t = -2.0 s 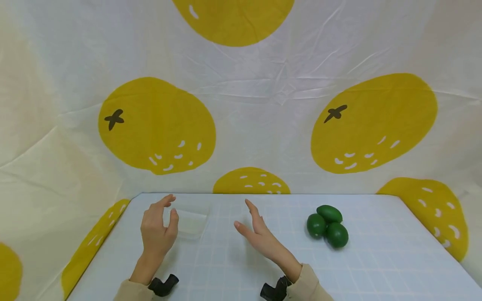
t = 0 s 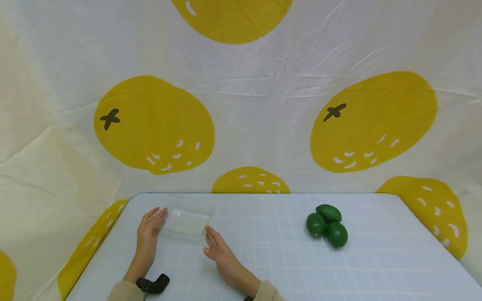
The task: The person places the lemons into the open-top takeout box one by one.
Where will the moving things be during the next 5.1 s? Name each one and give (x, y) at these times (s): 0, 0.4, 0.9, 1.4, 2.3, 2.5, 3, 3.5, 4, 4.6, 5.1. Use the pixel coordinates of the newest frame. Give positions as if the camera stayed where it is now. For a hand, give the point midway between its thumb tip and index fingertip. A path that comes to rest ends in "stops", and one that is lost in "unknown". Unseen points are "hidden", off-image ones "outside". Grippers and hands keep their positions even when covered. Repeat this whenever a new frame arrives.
clear plastic takeout box: (185, 220) (191, 221) (204, 222) (219, 224) (250, 228) (253, 228) (257, 227) stops
left hand: (155, 213) (161, 214) (173, 217) (189, 216) (224, 213) (228, 213) (237, 217) (238, 218) (238, 217) (239, 222) (241, 228)
right hand: (204, 240) (211, 242) (225, 242) (239, 248) (270, 261) (270, 263) (267, 263) (267, 263) (269, 262) (292, 253) (351, 215)

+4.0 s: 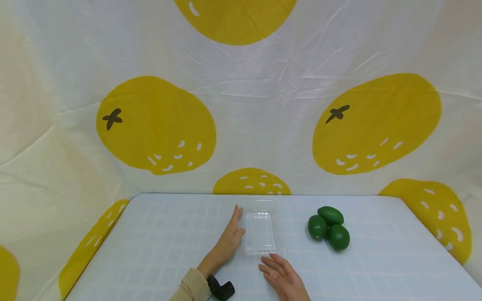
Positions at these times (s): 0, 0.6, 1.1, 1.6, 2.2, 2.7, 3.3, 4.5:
green lemon: (339, 237) (339, 237) (339, 237) (339, 237) (337, 238) (334, 242) (333, 245) (307, 214)
left hand: (239, 218) (241, 223) (242, 229) (243, 229) unknown
right hand: (270, 264) (294, 255) (353, 217) (351, 223) (335, 230) (329, 240) (330, 243) (306, 212)

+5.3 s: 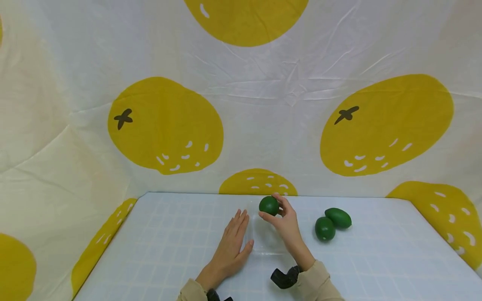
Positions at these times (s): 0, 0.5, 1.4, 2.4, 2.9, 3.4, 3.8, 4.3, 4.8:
green lemon: (270, 207) (262, 215) stops
right hand: (266, 205) (262, 214) (265, 216) (277, 208) (315, 209) (322, 222) (320, 228) (316, 229) (314, 233)

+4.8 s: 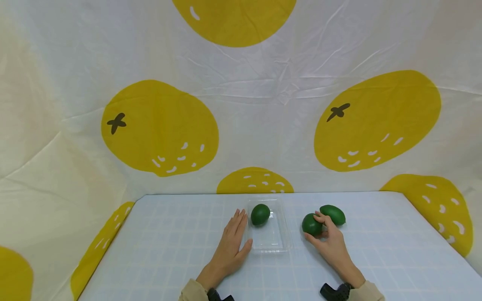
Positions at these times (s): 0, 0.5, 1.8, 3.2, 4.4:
green lemon: (313, 225) (310, 227) (285, 213) (274, 227) (273, 227)
right hand: (311, 229) (307, 232) (282, 214) (270, 232) (300, 212)

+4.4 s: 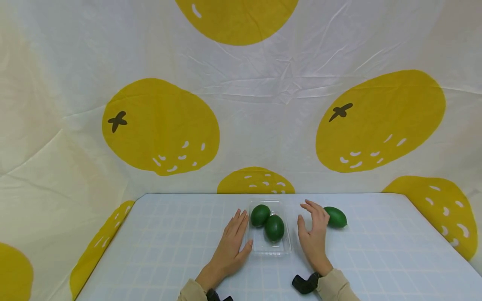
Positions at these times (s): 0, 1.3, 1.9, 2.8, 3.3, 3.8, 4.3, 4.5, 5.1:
green lemon: (334, 217) (331, 212) (329, 211) (328, 210) (323, 206) (313, 203) (294, 206) (286, 209) (262, 223)
right hand: (301, 213) (326, 210) (324, 207) (327, 207) (322, 204) (312, 201) (292, 207) (283, 211) (260, 229)

